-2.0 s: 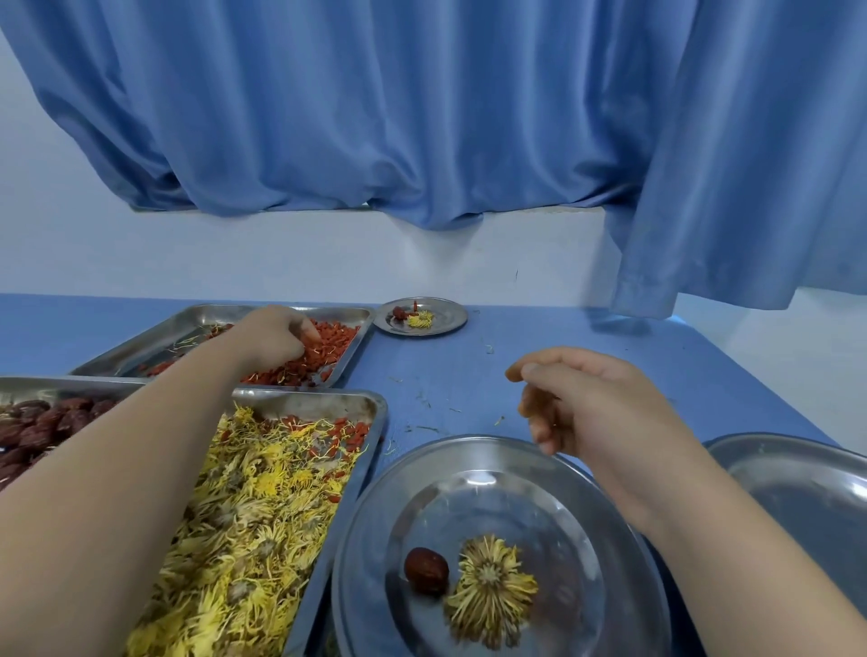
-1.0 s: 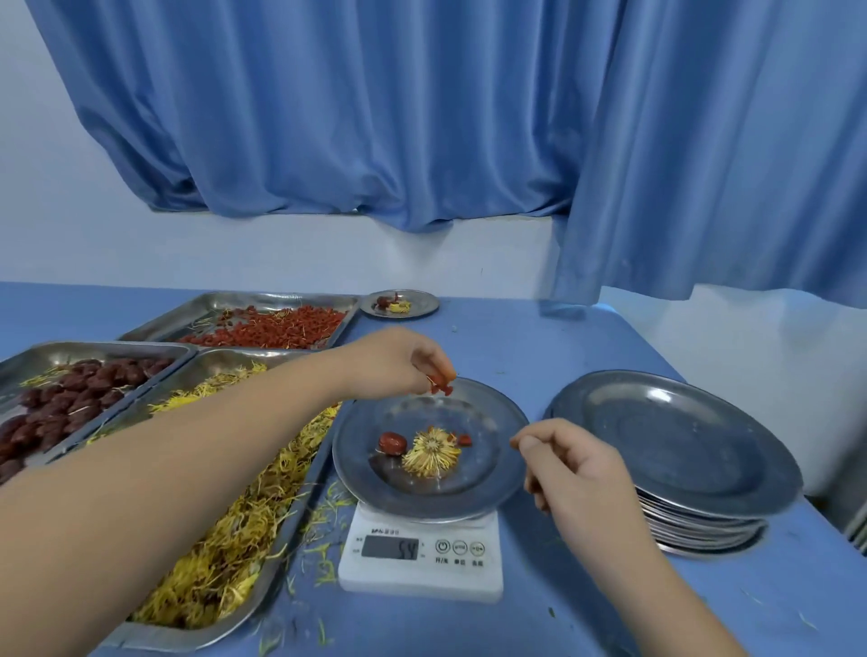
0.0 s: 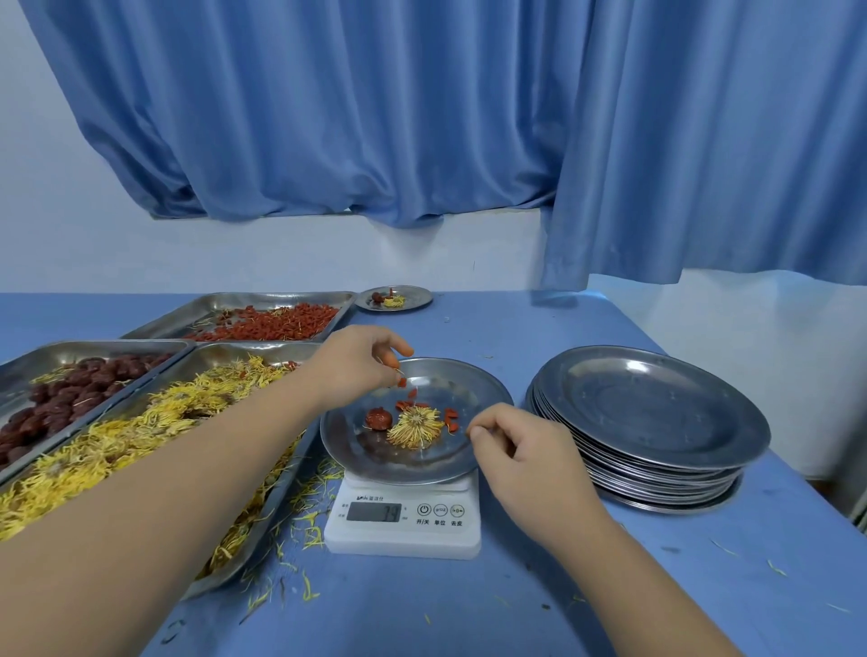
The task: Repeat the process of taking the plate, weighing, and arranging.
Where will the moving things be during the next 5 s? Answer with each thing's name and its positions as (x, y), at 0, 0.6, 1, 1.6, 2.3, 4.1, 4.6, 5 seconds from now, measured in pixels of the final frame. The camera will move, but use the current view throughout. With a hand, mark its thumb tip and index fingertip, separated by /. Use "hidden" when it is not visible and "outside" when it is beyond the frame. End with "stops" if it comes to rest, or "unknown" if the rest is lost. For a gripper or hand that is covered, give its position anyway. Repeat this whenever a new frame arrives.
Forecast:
round steel plate: (417, 420) (417, 420) (417, 420) (417, 420) (421, 403) (375, 328) (386, 330) (386, 330)
pinch of red goji berries: (431, 410) (431, 410) (431, 410) (431, 410) (420, 399) hidden (394, 331) (394, 331)
left hand: (399, 375)/(412, 356) (394, 363)/(402, 351) (390, 368)/(412, 345) (348, 359)/(365, 351) (273, 456)/(294, 444) (271, 448)/(301, 437) (283, 457)/(303, 447) (286, 463)/(302, 458)
right hand: (475, 430)/(468, 448) (481, 429)/(471, 439) (472, 436)/(459, 444) (486, 431)/(486, 441) (479, 429)/(486, 420) (376, 340)/(375, 331) (386, 354)/(376, 351) (545, 394)/(537, 371)

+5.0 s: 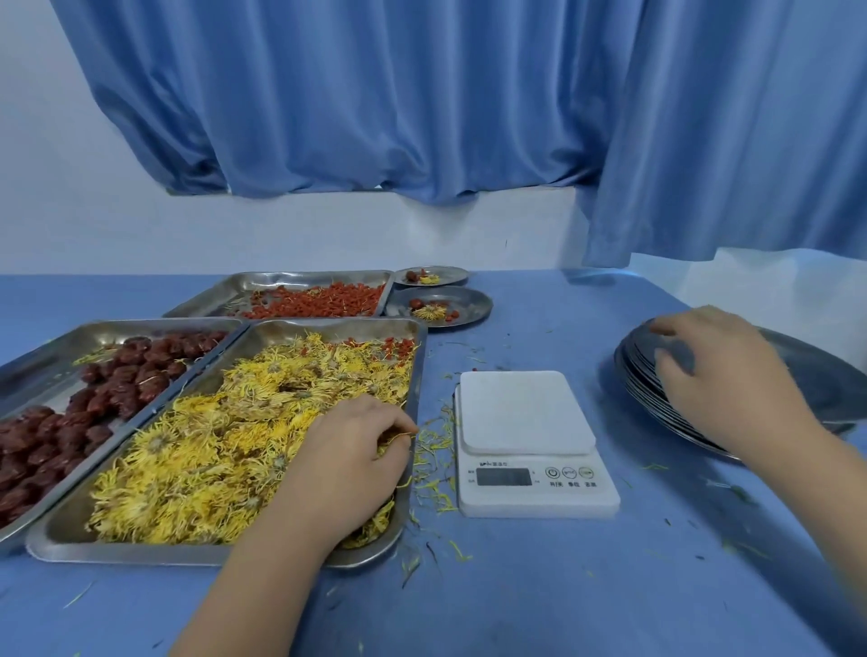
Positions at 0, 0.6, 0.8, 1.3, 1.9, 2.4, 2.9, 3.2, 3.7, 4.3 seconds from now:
round steel plate: (765, 368) (742, 365) (737, 364) (700, 322) (533, 386) stops
right hand: (666, 357)/(651, 336) (681, 393)/(677, 373) (684, 390)/(683, 371) (709, 360)/(702, 359) (576, 434)/(568, 435) (571, 438)/(583, 449) (583, 486)/(591, 474) (588, 504)/(586, 467) (578, 500)/(585, 478) (566, 460)/(586, 471)

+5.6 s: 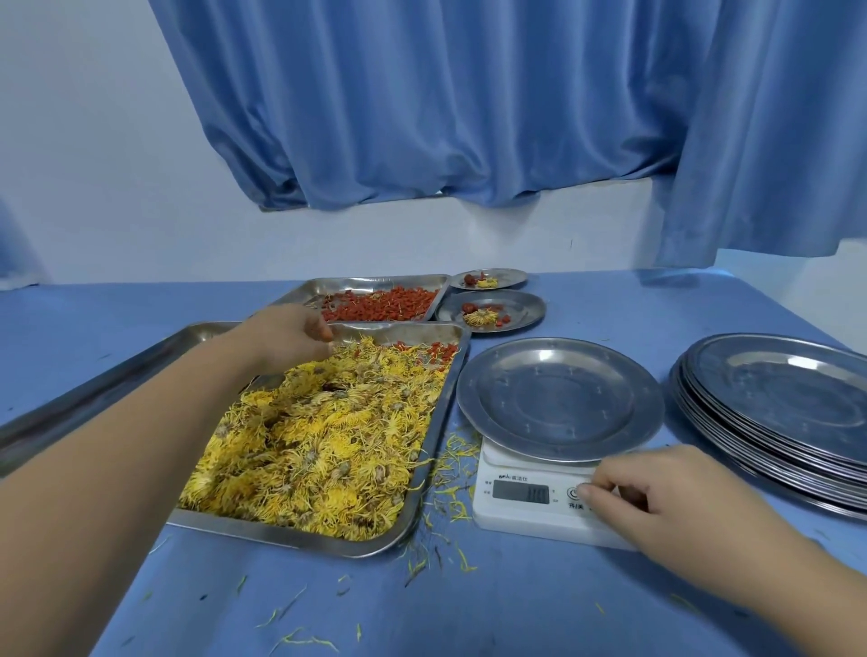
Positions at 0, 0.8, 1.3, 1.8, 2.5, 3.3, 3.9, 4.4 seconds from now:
clump of dried yellow chrysanthemum: hidden hidden hidden hidden hidden hidden (365, 353) (481, 347)
left hand: (336, 349)/(333, 343) (343, 363)/(341, 356) (326, 338)/(307, 354) (331, 340)/(332, 342) (350, 393)/(369, 360) (400, 381)/(379, 375) (365, 346)/(359, 356) (473, 330)/(470, 344)

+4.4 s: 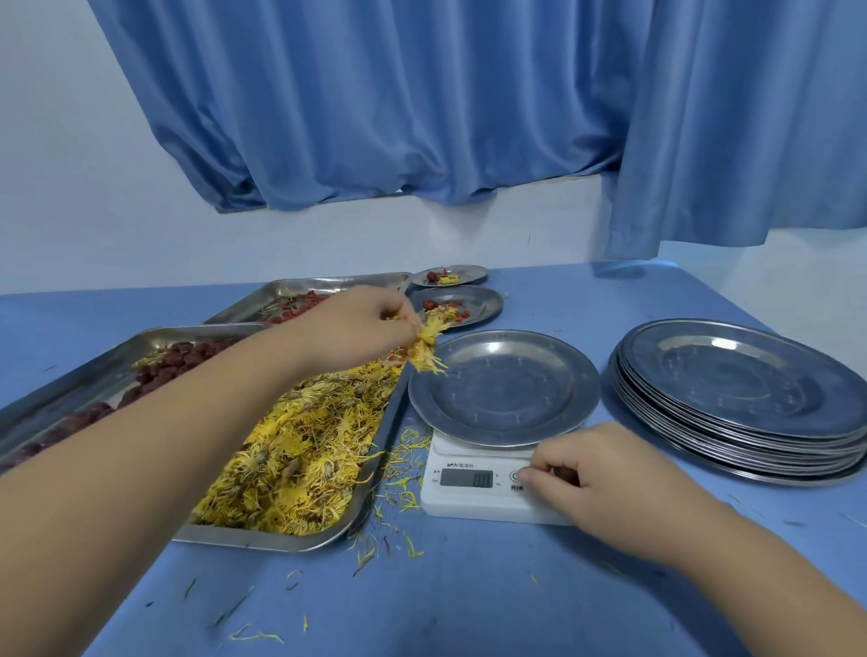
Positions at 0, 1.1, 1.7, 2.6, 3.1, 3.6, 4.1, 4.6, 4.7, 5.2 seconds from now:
clump of dried yellow chrysanthemum: (427, 341) (491, 373) (491, 373) (491, 373) (491, 373) (491, 373) (480, 372) (498, 375) stops
dried red date: hidden hidden hidden hidden (176, 382) (304, 391) (468, 403) stops
left hand: (417, 325)/(415, 338) (434, 303)/(445, 320) (160, 307)/(176, 334) (158, 402)/(189, 397) (183, 383)/(183, 372) (360, 348)/(374, 345) (462, 366)/(471, 354) (358, 316)/(362, 322) (326, 303)/(328, 310) (356, 309)/(356, 309)
right hand: (517, 467)/(547, 484) (497, 463)/(511, 484) (368, 463)/(368, 437) (380, 455)/(378, 444) (390, 441)/(389, 440) (466, 376)/(451, 374) (494, 364)/(482, 371) (423, 398)/(419, 370) (414, 382)/(411, 348) (442, 308)/(438, 299)

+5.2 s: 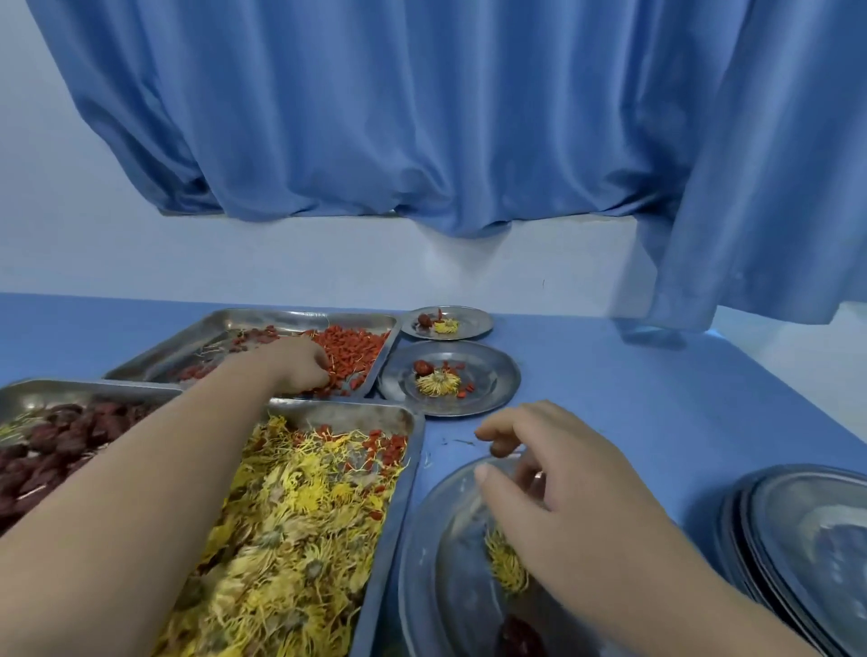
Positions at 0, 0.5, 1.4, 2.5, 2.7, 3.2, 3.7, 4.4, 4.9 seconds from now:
round steel plate: (542, 576) (542, 576) (542, 576) (542, 576) (542, 576) (542, 576) (560, 600) (569, 391) (566, 350)
clump of dried yellow chrysanthemum: (512, 558) (512, 558) (512, 558) (512, 558) (512, 558) (512, 558) (545, 550) (563, 383) (568, 349)
dried red date: (519, 637) (519, 637) (519, 637) (519, 637) (519, 637) (519, 637) outside (521, 405) (529, 353)
pinch of red goji berries: hidden hidden (456, 406) (585, 606) outside outside outside (550, 416) (546, 358)
left hand: (325, 374)/(325, 370) (314, 378)/(324, 390) (465, 423)/(476, 411) (577, 587)/(629, 572) (597, 589)/(631, 576) (566, 543)/(598, 562) (394, 528)/(433, 533) (334, 469)/(373, 462) (411, 332)/(434, 331)
right hand: (473, 470)/(466, 447) (512, 485)/(508, 475) (735, 608)/(741, 616) outside outside outside outside (658, 439)/(672, 429) (601, 361)/(585, 355)

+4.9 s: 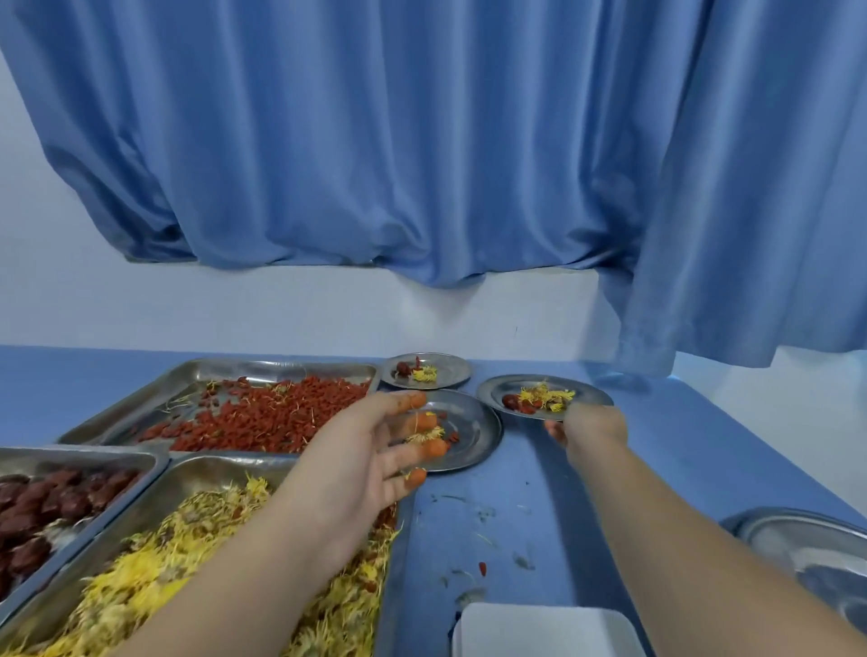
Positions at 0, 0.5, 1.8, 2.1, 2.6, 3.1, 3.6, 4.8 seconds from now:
round steel plate: (545, 398) (525, 374) (556, 405) stops
clump of dried yellow chrysanthemum: (546, 397) (526, 372) (560, 406) stops
dried red date: (511, 402) (497, 378) (528, 411) stops
pinch of red goji berries: (527, 406) (512, 380) (544, 415) stops
small round steel plate: (820, 566) (820, 566) (820, 566) outside outside (685, 646) outside outside
left hand: (410, 394)/(431, 392) (406, 393)/(424, 391) outside outside outside outside outside outside
right hand: (579, 409)/(564, 404) (538, 378)/(543, 375) outside outside outside outside outside outside

